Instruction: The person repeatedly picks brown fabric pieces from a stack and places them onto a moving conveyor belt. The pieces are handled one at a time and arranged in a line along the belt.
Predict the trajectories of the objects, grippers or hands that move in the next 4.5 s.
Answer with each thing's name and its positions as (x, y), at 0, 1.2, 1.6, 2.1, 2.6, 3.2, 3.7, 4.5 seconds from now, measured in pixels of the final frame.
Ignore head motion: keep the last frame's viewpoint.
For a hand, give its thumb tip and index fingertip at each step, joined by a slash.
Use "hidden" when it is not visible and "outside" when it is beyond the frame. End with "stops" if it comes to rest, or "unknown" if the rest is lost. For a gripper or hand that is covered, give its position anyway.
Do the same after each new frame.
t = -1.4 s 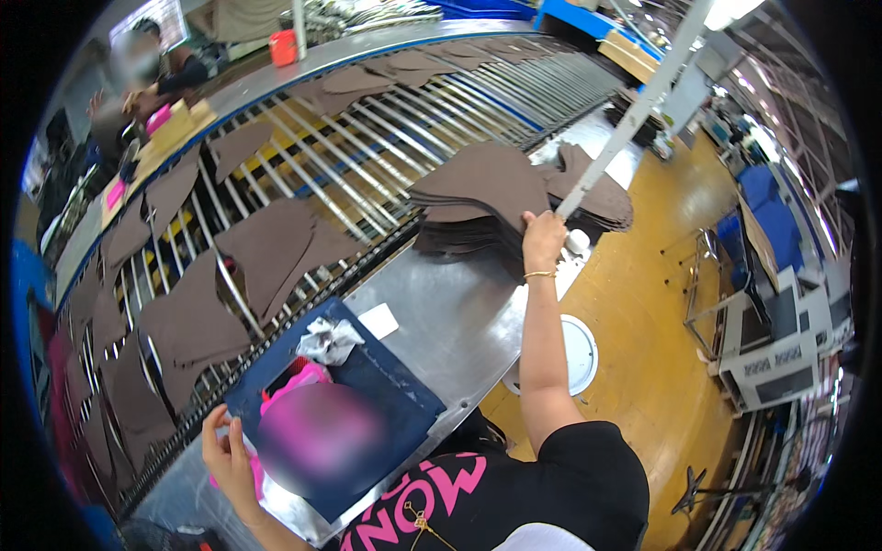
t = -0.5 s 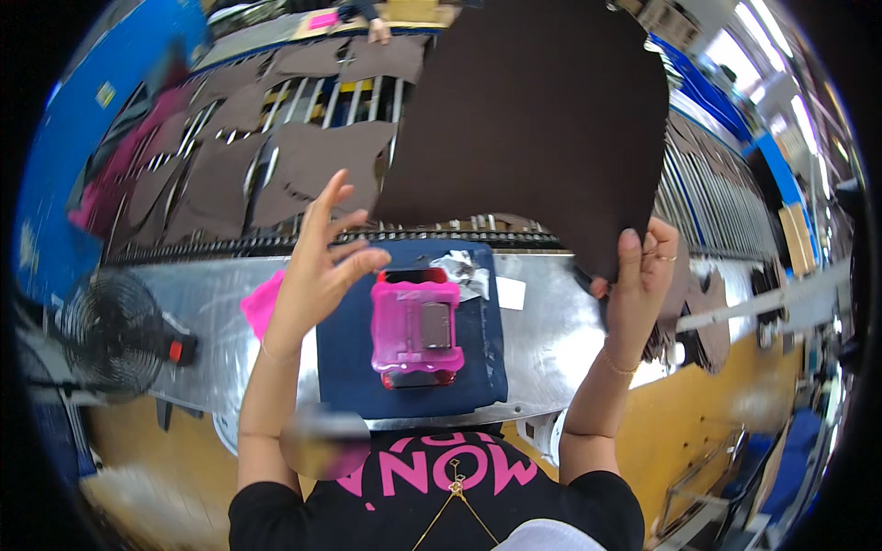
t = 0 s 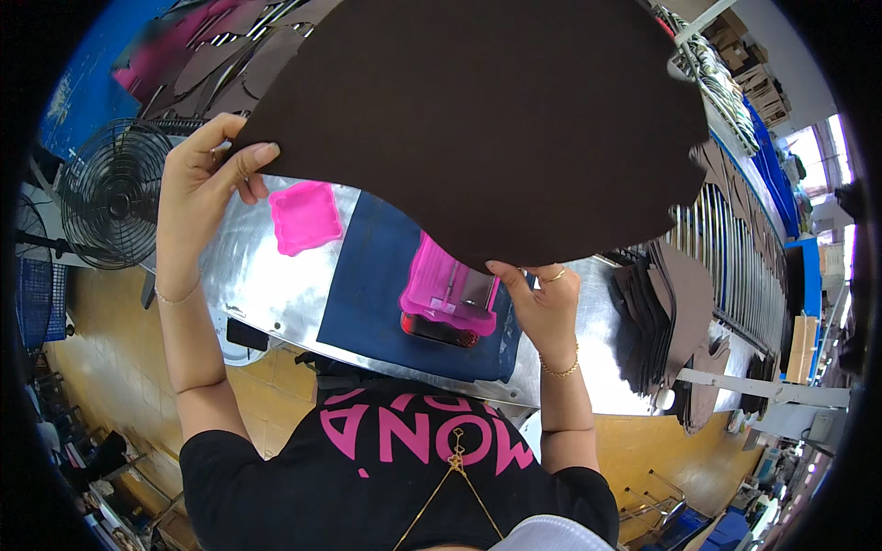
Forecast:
brown fabric piece: (489, 117) (668, 196) (566, 127) (538, 136) (514, 122) stops
brown fabric piece: hidden (688, 323) (683, 296) (680, 298) (730, 239) (481, 121) (511, 244) (622, 94)
left hand: (263, 151)/(265, 144) (658, 145)/(635, 138) (526, 129)/(518, 105) (502, 129)/(484, 111) (538, 168)/(538, 127) (295, 128)/(303, 110) (359, 213)/(358, 212) (399, 158)/(387, 89)
right hand: (494, 265)/(502, 253) (714, 322)/(721, 312) (669, 345)/(676, 361) (669, 346)/(677, 365) (716, 301)/(722, 285) (511, 267)/(524, 251) (545, 307)/(550, 299) (704, 231)/(708, 212)

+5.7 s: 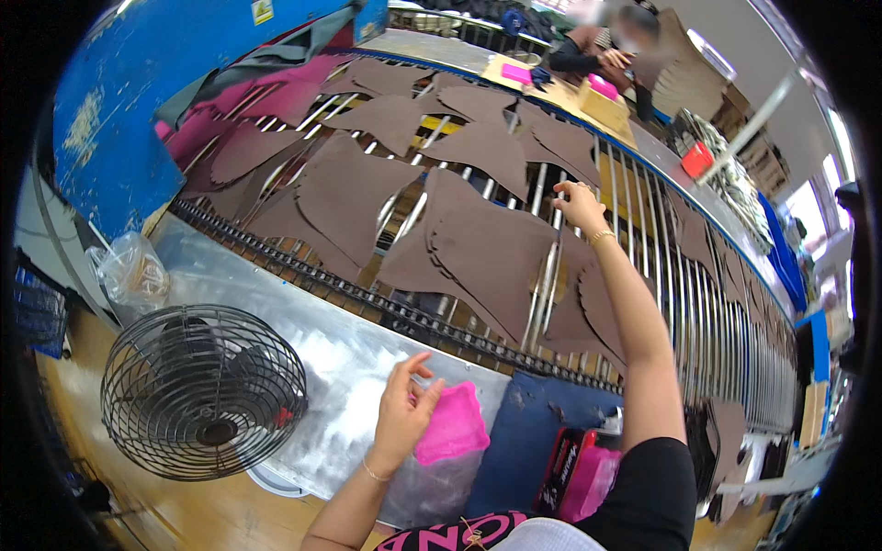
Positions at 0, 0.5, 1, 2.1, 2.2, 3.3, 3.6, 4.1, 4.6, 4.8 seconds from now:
brown fabric piece: (728, 431) (728, 423) (725, 429) (637, 475) (632, 482) (713, 415) (646, 270) (589, 278) (602, 292) (602, 292)
left hand: (442, 388)/(430, 355) (398, 364)/(395, 336) (457, 377)/(457, 356) (521, 468)/(521, 456) (531, 467)/(529, 457) (691, 386)/(683, 379) (611, 288)/(607, 273) (572, 288)/(534, 270) (595, 332)/(566, 289) (613, 352)/(593, 307)
right hand: (559, 207)/(563, 193) (720, 446)/(725, 450) (718, 460)/(729, 466) (636, 484)/(644, 475) (640, 485)/(646, 476) (780, 448)/(800, 431) (733, 460)/(744, 455) (713, 462)/(714, 474) stops

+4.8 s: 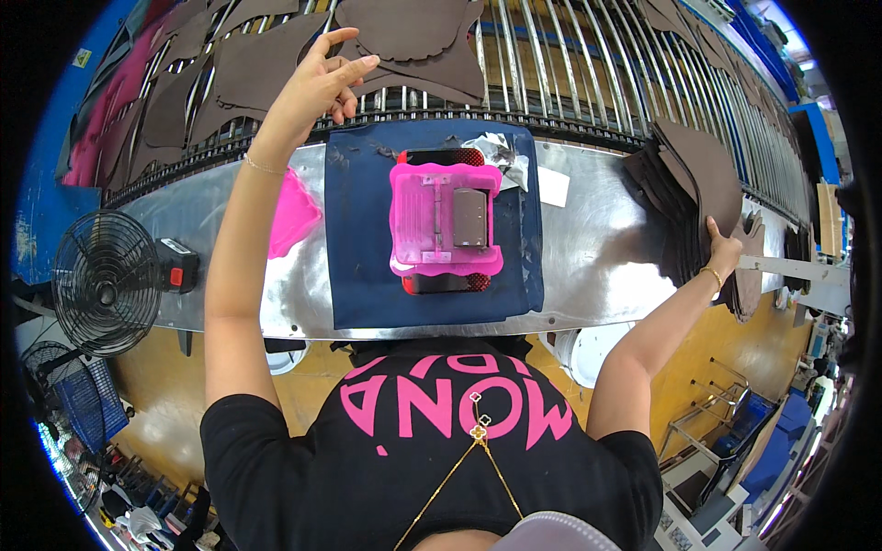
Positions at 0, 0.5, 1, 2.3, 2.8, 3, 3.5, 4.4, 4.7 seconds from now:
brown fabric piece: (706, 172) (679, 50) (440, 70) (597, 41) (525, 67) stops
brown fabric piece: hidden hidden (709, 181) (709, 181) (709, 181) (709, 181) (698, 173) (722, 91) (497, 15)
left hand: (375, 59)/(357, 37) (453, 64)/(434, 3) (195, 171)/(201, 152) (388, 133)/(382, 95) (295, 163)/(290, 133) (291, 167)/(286, 135) (324, 165)/(321, 130) (364, 142)/(357, 98) (299, 129)/(300, 102)
right hand: (709, 218)/(727, 242) (750, 149)/(739, 143) (480, 198)/(483, 184) (642, 127)/(639, 114) (607, 102)/(619, 90) (665, 113)/(672, 107) (705, 217)/(716, 240) (751, 173)/(753, 161) (618, 142)/(613, 105)

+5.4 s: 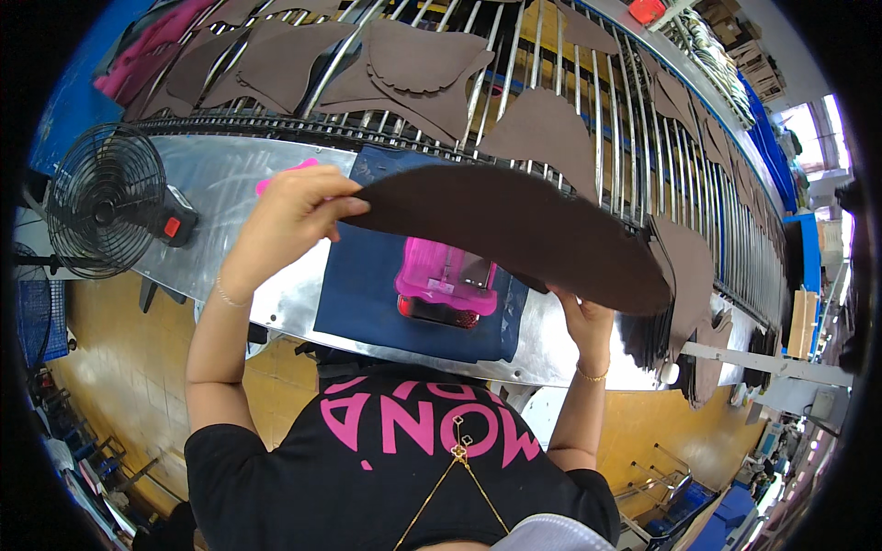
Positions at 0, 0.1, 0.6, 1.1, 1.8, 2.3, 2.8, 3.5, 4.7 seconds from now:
brown fabric piece: (517, 227) (554, 261) (687, 304) (588, 111) (490, 94) stops
brown fabric piece: (689, 269) (689, 269) (689, 269) (689, 269) (689, 269) (697, 267) (711, 122) (443, 153) outside
left hand: (356, 206)/(356, 200) (396, 216)/(397, 208) (563, 244)/(557, 237) (398, 84)/(395, 54) (331, 138)/(327, 104) (366, 145)/(365, 107) (435, 144)/(431, 97) (273, 180)/(277, 176) (276, 129)/(277, 119)
right hand: (552, 288)/(556, 278) (566, 302)/(571, 294) (686, 365)/(691, 359) (609, 167)/(617, 160) (678, 258)/(676, 270) (678, 317)/(690, 329) (706, 259)/(704, 263) (508, 261)/(517, 251) (518, 22)/(519, 19)

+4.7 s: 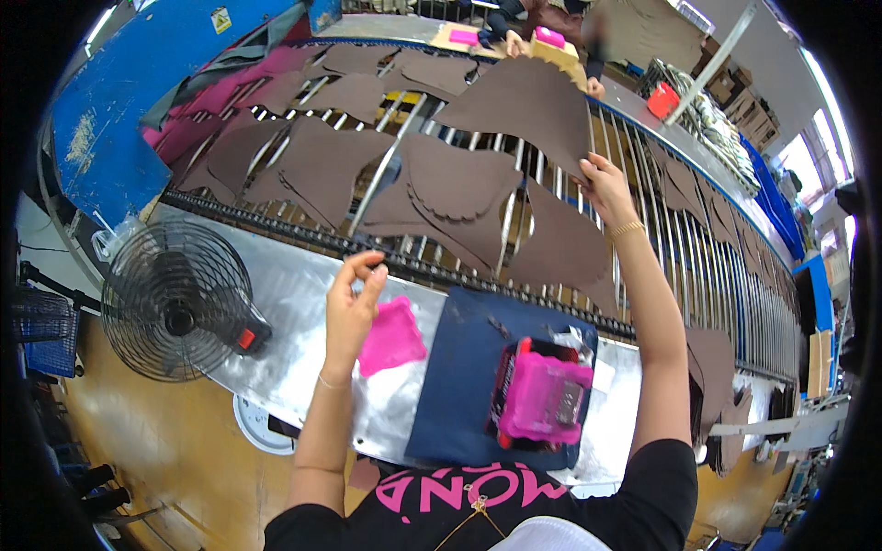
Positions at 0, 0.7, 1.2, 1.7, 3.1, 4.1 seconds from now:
brown fabric piece: (531, 107) (475, 111) (459, 117) stops
brown fabric piece: (711, 365) (711, 365) (711, 365) (713, 366) (559, 274) (699, 380)
left hand: (389, 271)/(385, 257) (393, 290)/(389, 275) (385, 282)/(385, 273) (366, 273)/(369, 264) (397, 326)/(396, 313) (648, 336)/(651, 331)
right hand: (586, 163)/(584, 155) (520, 131)/(520, 124) (550, 160)/(545, 150) (705, 399)/(712, 411) (575, 391)/(582, 386) (700, 417)/(701, 418)

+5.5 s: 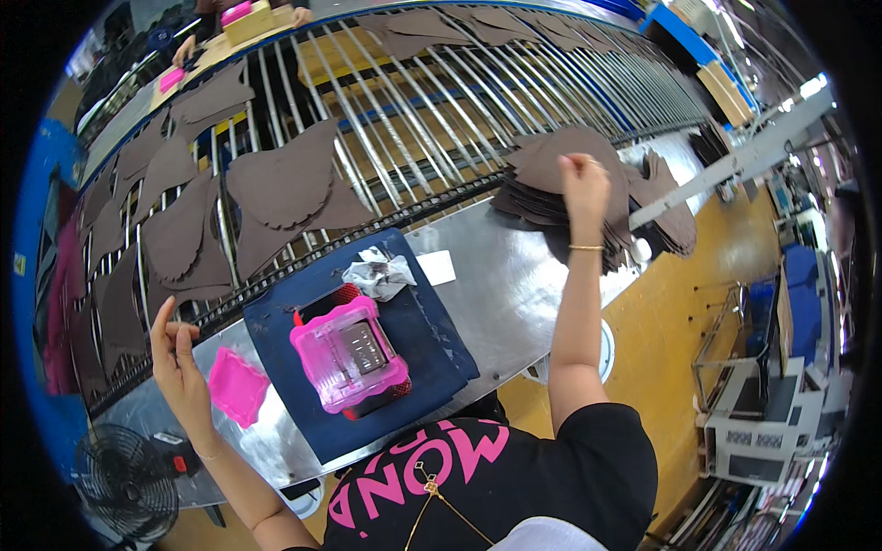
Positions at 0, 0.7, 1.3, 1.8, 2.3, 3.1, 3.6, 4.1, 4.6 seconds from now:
brown fabric piece: (565, 163) (584, 169) (464, 109) (234, 268) (381, 326) (378, 153) (290, 190) (279, 192) hidden
brown fabric piece: hidden hidden hidden (568, 186) (568, 186) (568, 186) (577, 170) (468, 103) (280, 234)
left hand: (184, 327)/(174, 300) (232, 320)/(223, 295) (253, 282)/(235, 251) (155, 407)/(152, 390) (285, 368)/(283, 355) (317, 160)/(316, 151) (255, 210)/(249, 207) (295, 207)/(274, 165) (147, 380)/(145, 362)
right hand: (557, 160)/(568, 164) (626, 210)/(638, 207) (593, 167)/(598, 147) (355, 334)/(352, 318) (476, 310)/(471, 299) (621, 170)/(624, 156) (613, 204)/(637, 205) (593, 159)/(604, 144) (358, 329)/(350, 321)

